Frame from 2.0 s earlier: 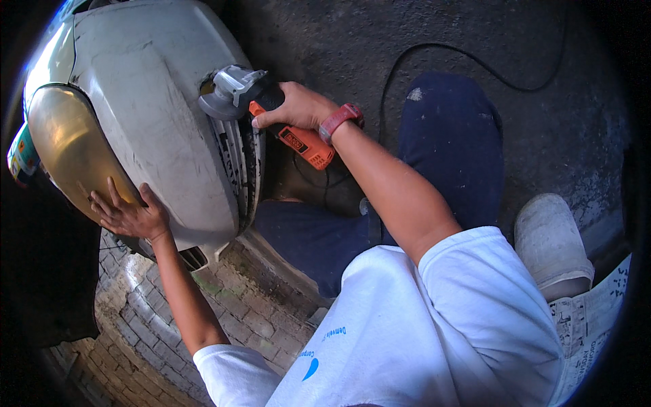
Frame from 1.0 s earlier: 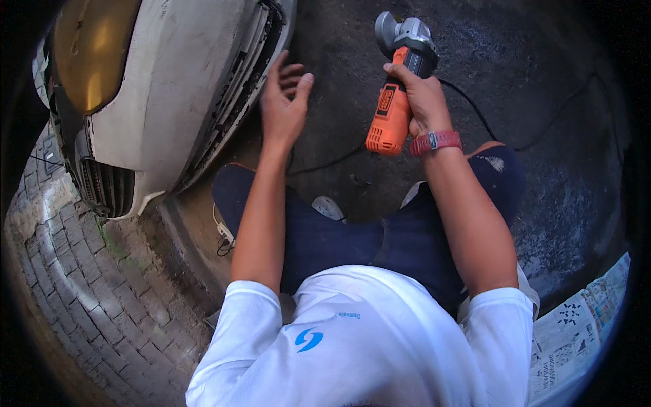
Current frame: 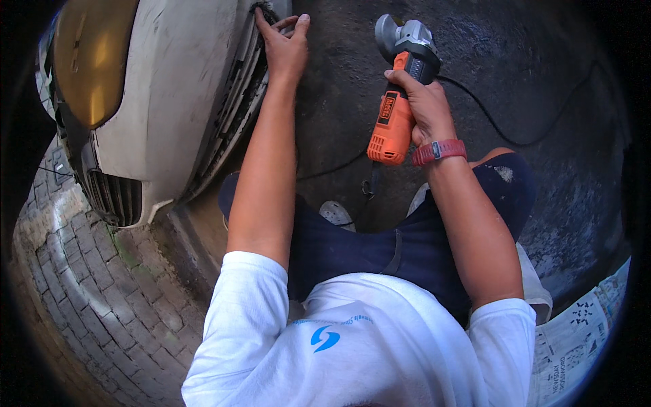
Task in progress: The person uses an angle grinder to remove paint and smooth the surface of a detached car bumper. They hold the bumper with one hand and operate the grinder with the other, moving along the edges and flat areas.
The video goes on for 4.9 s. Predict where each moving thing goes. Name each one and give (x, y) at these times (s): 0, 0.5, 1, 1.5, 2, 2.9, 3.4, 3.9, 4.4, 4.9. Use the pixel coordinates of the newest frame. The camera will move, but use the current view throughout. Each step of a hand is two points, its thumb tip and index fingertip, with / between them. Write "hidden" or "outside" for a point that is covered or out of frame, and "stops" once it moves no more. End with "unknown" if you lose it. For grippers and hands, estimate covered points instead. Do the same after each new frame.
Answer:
orange and black angle grinder: (405, 83) (406, 83) (363, 62) (318, 51) (305, 51) (301, 45) (297, 47) (298, 49) (290, 48) (309, 52)
left hand: (307, 18)/(255, 14) (298, 14)/(257, 12) (367, 65)/(381, 72) (317, 43)/(337, 42) (302, 41)/(323, 38) (293, 37)/(314, 31) (290, 36)/(309, 28) (290, 37)/(312, 33) (283, 35)/(307, 29) (299, 41)/(323, 36)
right hand: (388, 76)/(399, 77) (388, 75)/(400, 76) (370, 102)/(387, 52) (357, 88)/(338, 35) (340, 82)/(329, 31) (332, 72)/(324, 39) (320, 66)/(320, 43) (316, 68)/(317, 47) (311, 61)/(308, 41) (332, 76)/(330, 57)

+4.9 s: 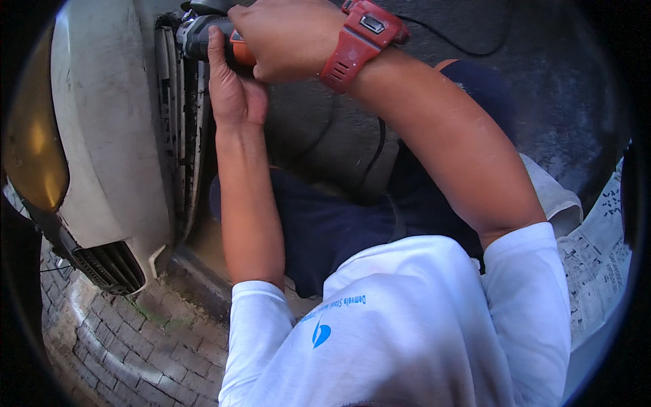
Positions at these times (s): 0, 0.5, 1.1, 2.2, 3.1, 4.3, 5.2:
orange and black angle grinder: (223, 40) (209, 43) (200, 45) outside outside outside (222, 50)
left hand: (206, 33)/(232, 19) (195, 37)/(220, 20) (187, 41)/(210, 23) (211, 15)/(171, 30) (198, 13)/(164, 29) (209, 13)/(184, 23) (186, 47)/(214, 34)
right hand: (256, 52)/(247, 36) (243, 53)/(230, 30) (234, 56)/(222, 33) outside outside (287, 19)/outside (259, 66)/(222, 24)

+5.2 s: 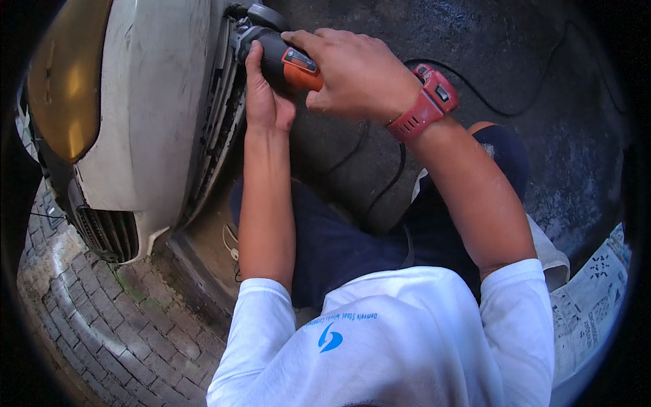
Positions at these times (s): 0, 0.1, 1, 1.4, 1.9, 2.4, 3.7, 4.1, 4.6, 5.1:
orange and black angle grinder: (284, 59) (282, 58) (276, 47) (314, 50) (301, 48) hidden hidden (326, 48) (330, 74) (283, 76)
left hand: (251, 46)/(277, 40) (246, 43)/(274, 37) (243, 30)/(280, 14) (273, 31)/(308, 21) (245, 22)/outside (240, 23)/outside (241, 24)/(285, 3) (286, 23)/(323, 28) (246, 92)/(223, 75) (162, 53)/(146, 17)
right hand: (317, 85)/(292, 35) (315, 83)/(289, 32) (300, 59)/(299, 34) (325, 79)/(307, 31) (310, 45)/(282, 3) (299, 50)/(274, 9) (296, 51)/(279, 14) (340, 84)/(336, 37) (302, 98)/(329, 50) (265, 84)/(282, 57)

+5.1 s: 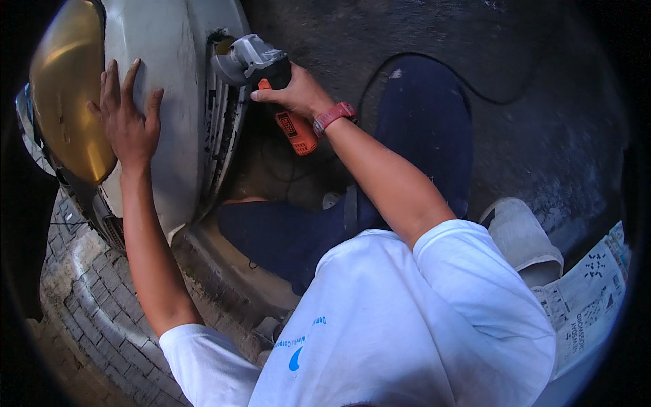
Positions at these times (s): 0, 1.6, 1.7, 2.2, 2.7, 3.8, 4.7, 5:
orange and black angle grinder: (272, 88) (302, 90) (320, 74) (371, 45) (373, 49) (363, 50) (279, 76) (272, 76)
left hand: (159, 87)/(139, 59) (157, 99)/(138, 65) (158, 95)/(137, 67) (262, 51)/(221, 47) (263, 38)/(216, 39) (248, 36)/(220, 38) (132, 87)/(114, 67) (133, 89)/(111, 71)
right hand: (255, 99)/(271, 67) (274, 80)/(288, 73) (297, 68)/(307, 65) (349, 31)/(363, 35) (349, 36)/(363, 37) (338, 36)/(354, 39) (258, 89)/(282, 56) (256, 90)/(280, 54)

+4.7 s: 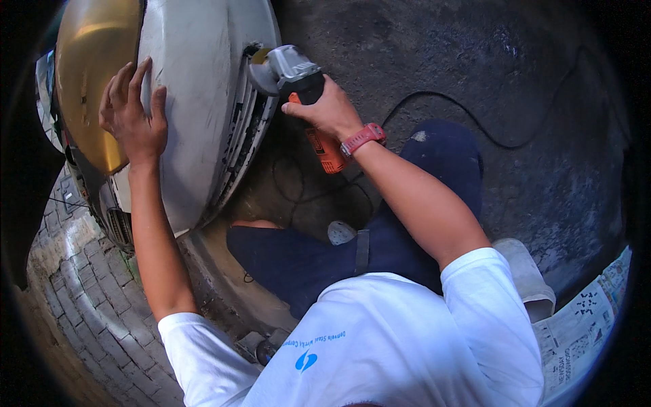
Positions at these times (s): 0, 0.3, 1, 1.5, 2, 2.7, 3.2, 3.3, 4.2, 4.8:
orange and black angle grinder: (305, 100) (298, 98) (302, 91) (297, 91) (297, 89) (297, 88) (297, 89) (297, 90) (313, 107) (304, 84)
left hand: (161, 83)/(147, 59) (163, 86)/(143, 62) (165, 88)/(143, 62) (164, 92)/(139, 64) stops
right hand: (285, 109)/(310, 80) (281, 110)/(308, 77) (289, 107)/(295, 76) (287, 106)/(289, 80) (288, 104)/(290, 85) (287, 102)/(290, 86) (287, 100)/(291, 88) (285, 100)/(291, 89) (295, 114)/(313, 93) (288, 91)/(302, 74)

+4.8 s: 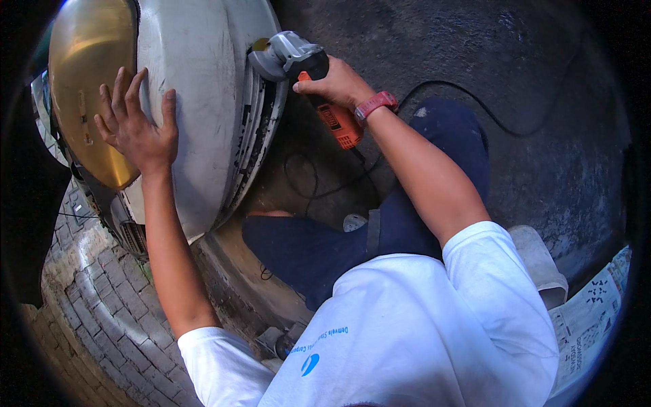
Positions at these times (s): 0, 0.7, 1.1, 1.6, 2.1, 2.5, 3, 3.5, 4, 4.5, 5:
orange and black angle grinder: (311, 80) (321, 75) (319, 69) (317, 71) (317, 69) (323, 75) (326, 71) (339, 60) (348, 62) outside outside
left hand: (173, 89)/(145, 67) (172, 90)/(144, 68) (169, 91)/(143, 69) (169, 91)/(142, 69) (168, 89)/(142, 68) (170, 89)/(141, 68) (173, 87)/(145, 67) (179, 87)/(148, 68) (180, 90)/(151, 74) (300, 18)/(251, 11) outside
right hand: (296, 89)/(308, 71) (305, 80)/(316, 69) (304, 81)/(309, 63) (302, 85)/(314, 56) (300, 85)/(314, 54) (306, 83)/(313, 68) (311, 86)/(327, 51) (328, 80)/(340, 46) (335, 81)/(350, 51) outside outside

